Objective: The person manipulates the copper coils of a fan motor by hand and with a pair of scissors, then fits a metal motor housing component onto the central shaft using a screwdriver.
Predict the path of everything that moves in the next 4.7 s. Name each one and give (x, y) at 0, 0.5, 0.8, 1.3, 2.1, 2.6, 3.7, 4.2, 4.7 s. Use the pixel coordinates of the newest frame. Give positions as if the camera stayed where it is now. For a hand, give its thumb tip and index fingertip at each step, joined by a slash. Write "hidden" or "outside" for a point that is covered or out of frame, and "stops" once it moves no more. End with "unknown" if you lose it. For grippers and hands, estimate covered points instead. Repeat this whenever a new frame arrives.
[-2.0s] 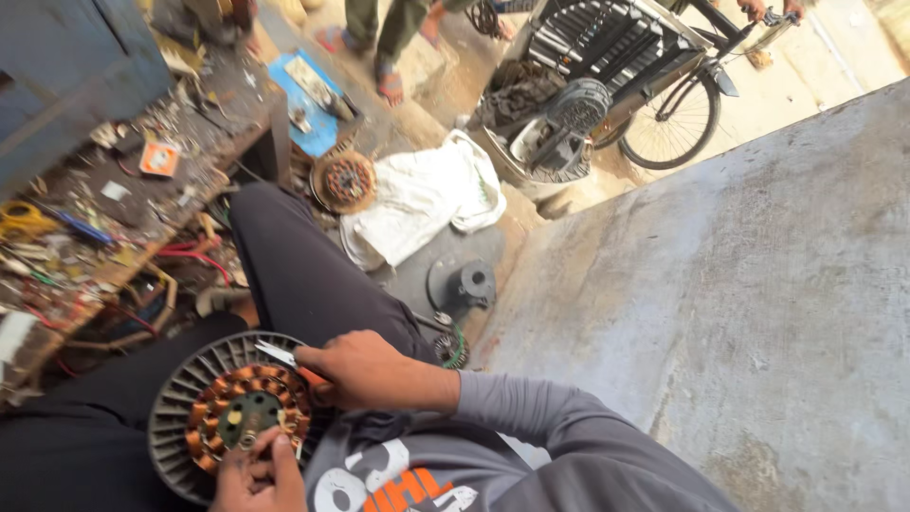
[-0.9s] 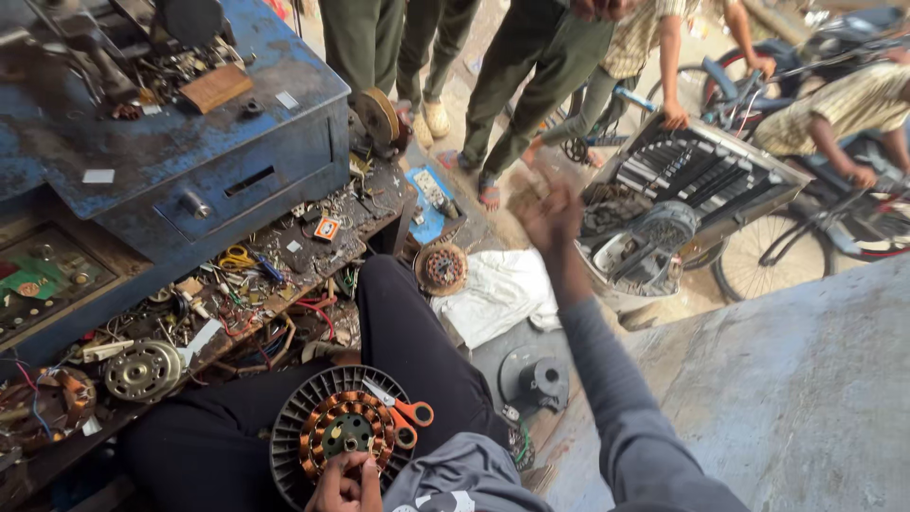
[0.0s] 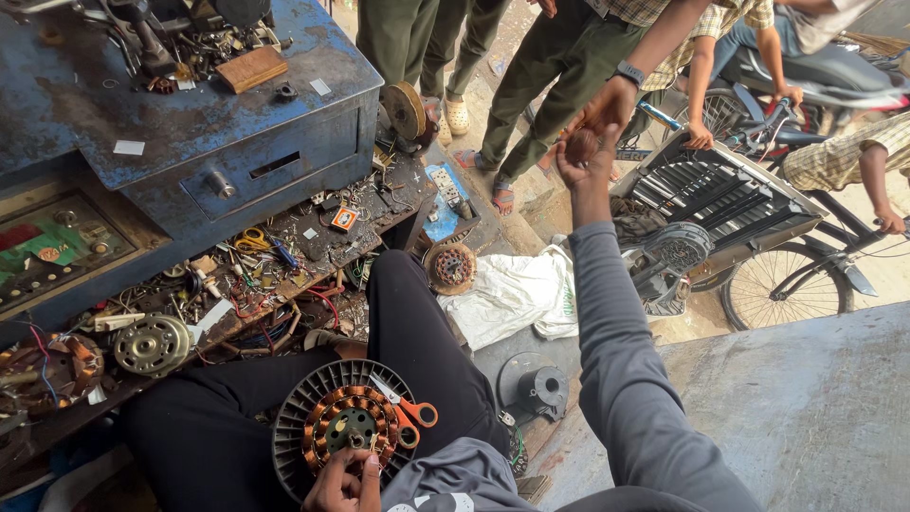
brown ball of twine: (584, 145) (472, 288) (420, 325) (403, 348) (383, 366) (375, 404) (438, 269) hidden hidden
fan motor with copper coils on ribbed base: (348, 430) (359, 415) (354, 418) (350, 409) (341, 404) (335, 402) (350, 403) (327, 406) (326, 408)
left hand: (370, 459)/(362, 455) (363, 454)/(351, 451) (367, 456)/(351, 451) (360, 456)/(348, 452) (367, 436)/(350, 429) (371, 423)/(361, 415) (359, 466)/(350, 462) (364, 447)/(341, 432) (354, 446)/(347, 445)
right hand: (622, 103)/(579, 109) (487, 233)/(452, 247) (428, 287)/(393, 303) (418, 370)/(395, 330) (391, 402)/(384, 344) (388, 434)/(374, 386) (454, 263)/(431, 261) (517, 195)/(517, 193) (539, 211)/(536, 209)

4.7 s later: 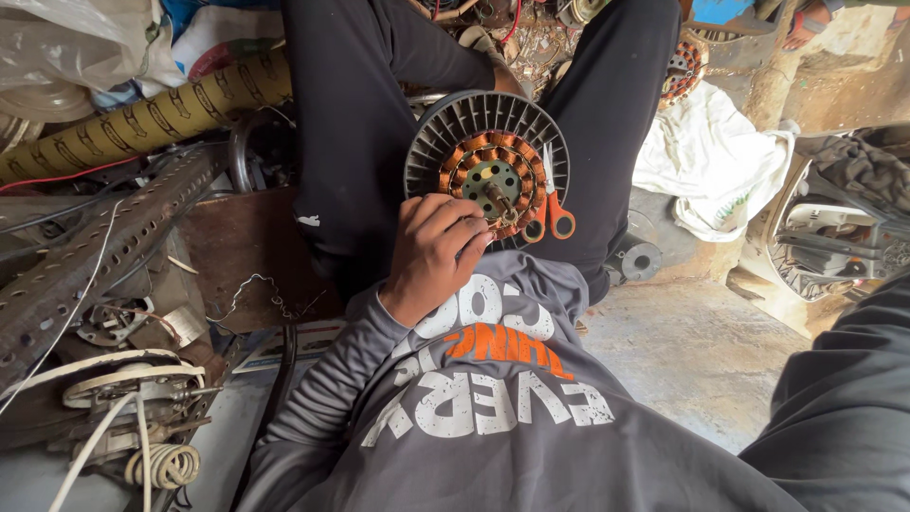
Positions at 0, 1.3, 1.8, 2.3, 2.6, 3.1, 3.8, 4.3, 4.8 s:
orange-handled scissors: (550, 205) (567, 208) (555, 286) (540, 284) (538, 284) (538, 286) (531, 284) (535, 284) (538, 285)
left hand: (488, 234)/(483, 228) (500, 234)/(465, 255) (500, 229)/(467, 251) (504, 227)/(480, 246) stops
right hand: (865, 154)/(859, 147) (555, 232)/(576, 185) (569, 315)/(547, 290) (570, 301)/(529, 297) (566, 302)/(529, 297) (569, 303)/(529, 299) (556, 305)/(522, 301) (561, 302)/(523, 299) (561, 304)/(529, 300)

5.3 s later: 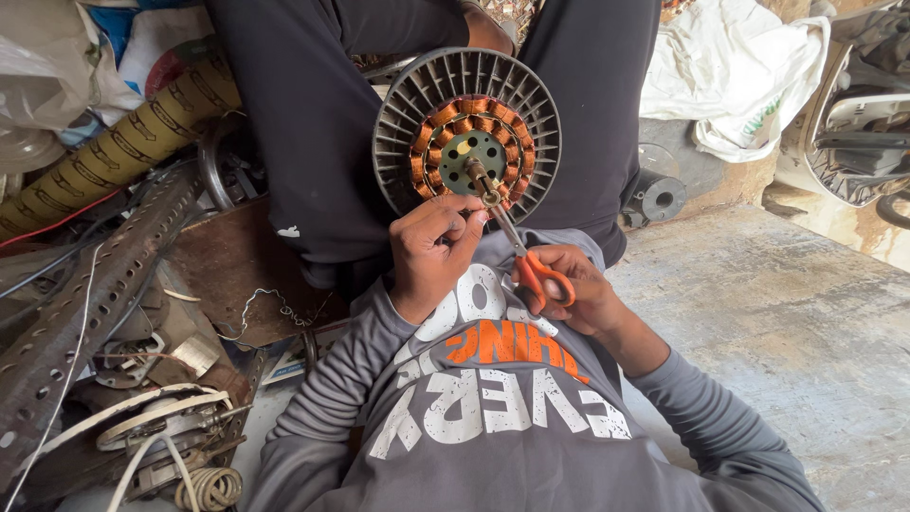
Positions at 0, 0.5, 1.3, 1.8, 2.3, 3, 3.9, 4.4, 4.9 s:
orange-handled scissors: (528, 260) (528, 267) (552, 157) (555, 159) (555, 159) (555, 159) (550, 167) (569, 166) (559, 201)
left hand: (481, 212)/(456, 236) (480, 215)/(471, 221) (473, 215)/(479, 210) (483, 203)/(470, 190) (488, 201)/(475, 185) (489, 209)/(478, 194) (490, 211)/(491, 194) (493, 209)/(487, 201) (499, 212)/(491, 203)
right hand: (551, 288)/(519, 278) (532, 297)/(526, 254) (538, 197)/(558, 159) (488, 223)/(502, 207) (494, 211)/(501, 199) (501, 213)/(510, 210) (554, 198)/(562, 172) (563, 195)/(574, 157) (576, 217)/(567, 180)

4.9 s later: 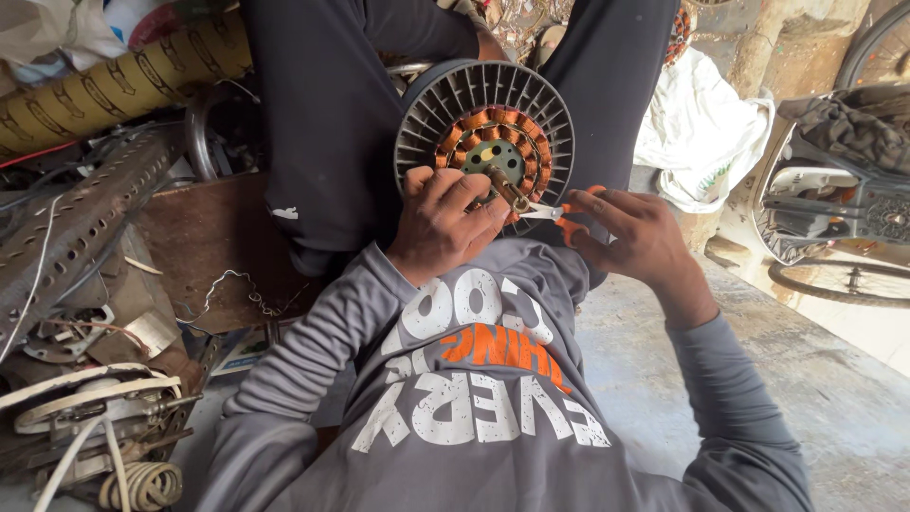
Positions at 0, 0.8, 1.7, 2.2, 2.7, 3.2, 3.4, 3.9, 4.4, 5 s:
right hand: (575, 232)/(574, 195) (572, 216)/(563, 183) (571, 213)/(564, 189) (566, 218)/(563, 189) (569, 214)/(562, 187) (570, 211)/(566, 188) (567, 213)/(565, 189) (576, 217)/(570, 193) (564, 216)/(564, 193) (571, 211)/(563, 190)

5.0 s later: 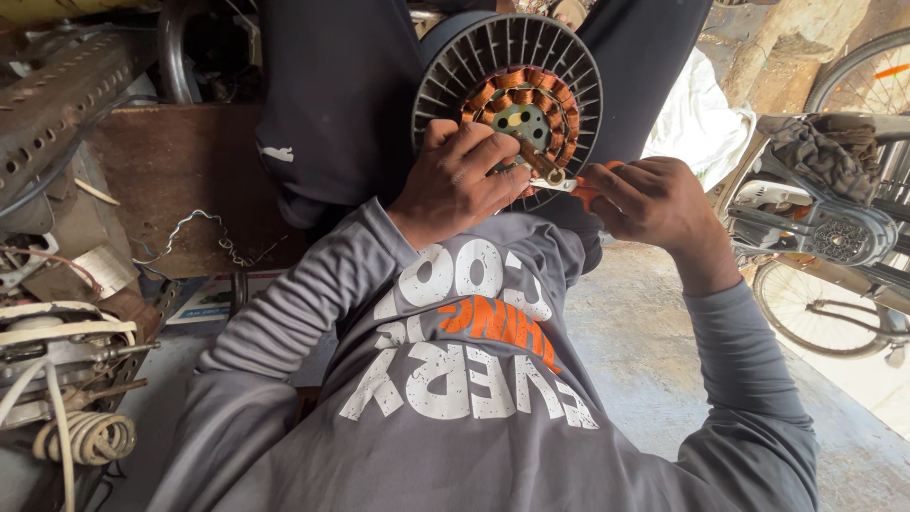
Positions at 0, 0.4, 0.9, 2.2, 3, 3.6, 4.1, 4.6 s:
orange-handled scissors: (577, 186) (583, 185) (593, 182) (600, 152) (586, 171) (581, 175) (599, 241) (568, 257)
fan motor with copper coils on ribbed base: (515, 119) (517, 116) (515, 117) (542, 122) (531, 121) (526, 119) (527, 121) (536, 121)
left hand: (526, 191)/(526, 172) (527, 193)/(526, 173) (527, 192)/(526, 172) (541, 185)/(522, 152) (531, 189)/(522, 182) (528, 186)/(535, 174) (528, 186)/(515, 192) (547, 190)/(539, 177)
right hand: (587, 194)/(585, 172) (591, 192)/(592, 173) (600, 184)/(603, 173) (587, 183)/(613, 168) (570, 197)/(597, 194) (566, 206)/(592, 179) (600, 276)/(576, 253) (606, 287)/(546, 278)

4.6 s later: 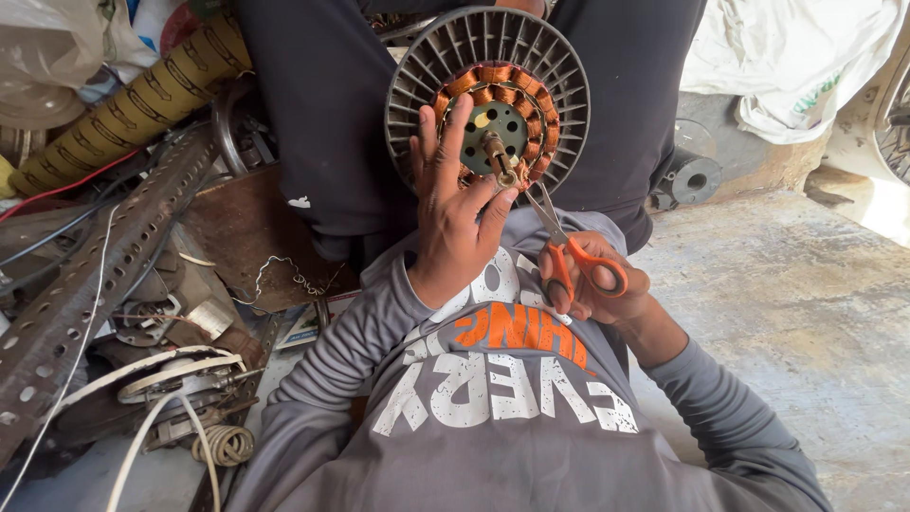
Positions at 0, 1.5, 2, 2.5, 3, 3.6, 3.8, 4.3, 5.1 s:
orange-handled scissors: (567, 247) (561, 244) (560, 243) (567, 241) (552, 241) (569, 161) (570, 160) (574, 160) (564, 171)
right hand: (609, 274)/(551, 271) (597, 267)/(549, 266) (587, 269)/(552, 265) (602, 266)/(553, 268) (534, 257)/(543, 223) (541, 182)/(566, 149) (544, 182)/(567, 152) (540, 189)/(567, 152) (551, 182)/(573, 157)

